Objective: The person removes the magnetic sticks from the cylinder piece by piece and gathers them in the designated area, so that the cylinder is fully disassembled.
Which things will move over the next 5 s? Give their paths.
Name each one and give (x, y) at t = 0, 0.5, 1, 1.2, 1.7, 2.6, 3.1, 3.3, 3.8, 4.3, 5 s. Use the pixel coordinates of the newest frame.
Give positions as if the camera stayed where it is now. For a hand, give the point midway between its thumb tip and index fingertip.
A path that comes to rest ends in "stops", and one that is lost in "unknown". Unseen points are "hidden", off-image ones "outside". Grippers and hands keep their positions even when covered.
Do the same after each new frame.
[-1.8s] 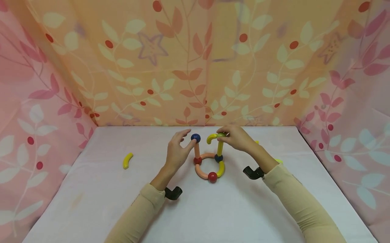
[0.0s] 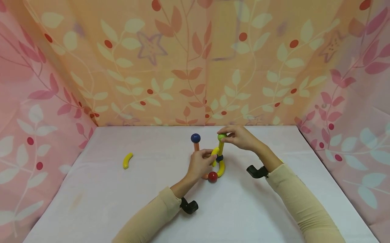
yellow curved magnetic stick: (215, 154) (185, 163) (148, 154) (140, 155) (138, 158) (136, 159) stops
green ball: (221, 137) (221, 137) (221, 137) (221, 137) (221, 137) (221, 136) (221, 136) (221, 136) (221, 136) (227, 120) (244, 130)
left hand: (215, 154) (186, 162) (148, 153) (139, 154) (135, 159) (153, 152) (196, 163) (210, 160) (222, 144) stops
right hand: (219, 138) (219, 138) (218, 138) (219, 138) (219, 138) (218, 138) (218, 138) (219, 138) (219, 138) (224, 120) (243, 129)

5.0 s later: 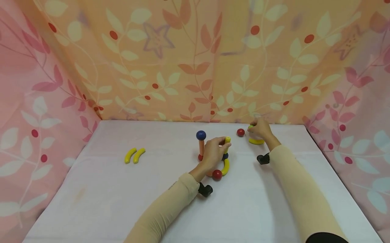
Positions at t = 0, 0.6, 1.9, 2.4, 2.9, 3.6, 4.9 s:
yellow straight magnetic stick: (227, 145) (227, 145) (226, 146) (227, 145) (231, 144) (234, 134) (276, 166)
left hand: (230, 141) (230, 142) (226, 153) stops
right hand: (249, 127) (250, 128) (225, 142) (226, 141) (231, 140) (236, 129) (272, 168)

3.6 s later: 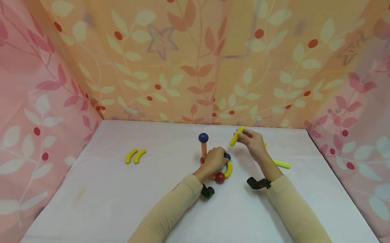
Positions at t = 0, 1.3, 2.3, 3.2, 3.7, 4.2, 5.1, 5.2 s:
yellow straight magnetic stick: (236, 136) (278, 169) hidden (286, 174) stops
blue ball: (204, 138) (204, 138) (204, 138) (205, 138) (224, 121) (229, 132) (231, 136) (231, 137)
left hand: (227, 158) (226, 158) (203, 158) (207, 149) stops
right hand: (237, 131) (273, 171) (249, 153) (201, 138) (217, 121) (224, 133) (217, 137) (214, 139)

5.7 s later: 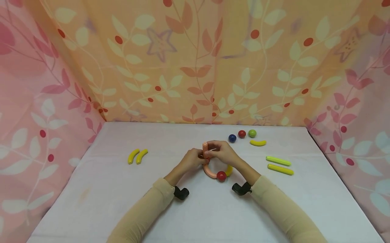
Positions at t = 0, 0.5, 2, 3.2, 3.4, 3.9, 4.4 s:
peach straight magnetic stick: (205, 150) (208, 137) (287, 184) stops
peach curved magnetic stick: (208, 172) (208, 172) (208, 172) (207, 172) (206, 171) (203, 171) (201, 168)
red ball: (221, 176) (221, 176) (221, 176) (219, 179) (217, 180) (208, 180) (204, 177)
yellow curved magnetic stick: (230, 170) (230, 170) (230, 170) (230, 173) (229, 177) (222, 181) (218, 182)
blue ball: (226, 156) (226, 156) (226, 156) (230, 164) (230, 165) (229, 169) (228, 173)
right hand: (203, 150) (207, 136) (261, 168) (206, 160) stops

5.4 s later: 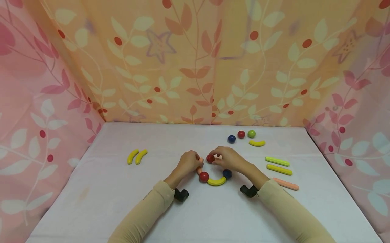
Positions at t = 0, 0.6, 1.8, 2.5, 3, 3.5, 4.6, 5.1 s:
peach curved magnetic stick: (199, 169) (200, 168) (186, 156) (151, 153) (149, 155) stops
red ball: (204, 178) (203, 178) (204, 178) (204, 177) (204, 177) (204, 177) (195, 162) (201, 144)
left hand: (201, 164) (200, 165) (187, 153) (149, 152) (149, 153) (189, 167) (198, 166) (204, 147)
right hand: (210, 161) (203, 175) (203, 179) (209, 180) (215, 179) (213, 182) (211, 185) (211, 185)

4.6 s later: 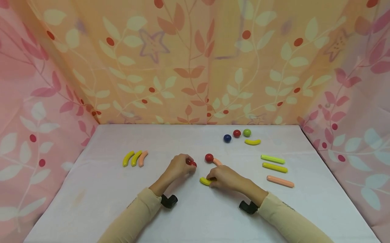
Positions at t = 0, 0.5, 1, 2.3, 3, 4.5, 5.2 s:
red ball: (191, 163) (197, 144) (208, 138) (220, 147) stops
yellow curved magnetic stick: (207, 182) (206, 182) (206, 181) (211, 182) (204, 180) (194, 166) (169, 157)
blue ball: hidden hidden hidden (221, 176) (214, 179) (211, 178) (211, 178)
red ball: (209, 158) (209, 158) (209, 158) (209, 158) (216, 159) (219, 160) (219, 160)
left hand: (194, 167) (199, 147) (209, 139) (210, 184) (201, 179) (193, 168) (169, 159)
right hand: (208, 185) (207, 185) (208, 185) (218, 180) (213, 183) (209, 181) (209, 181)

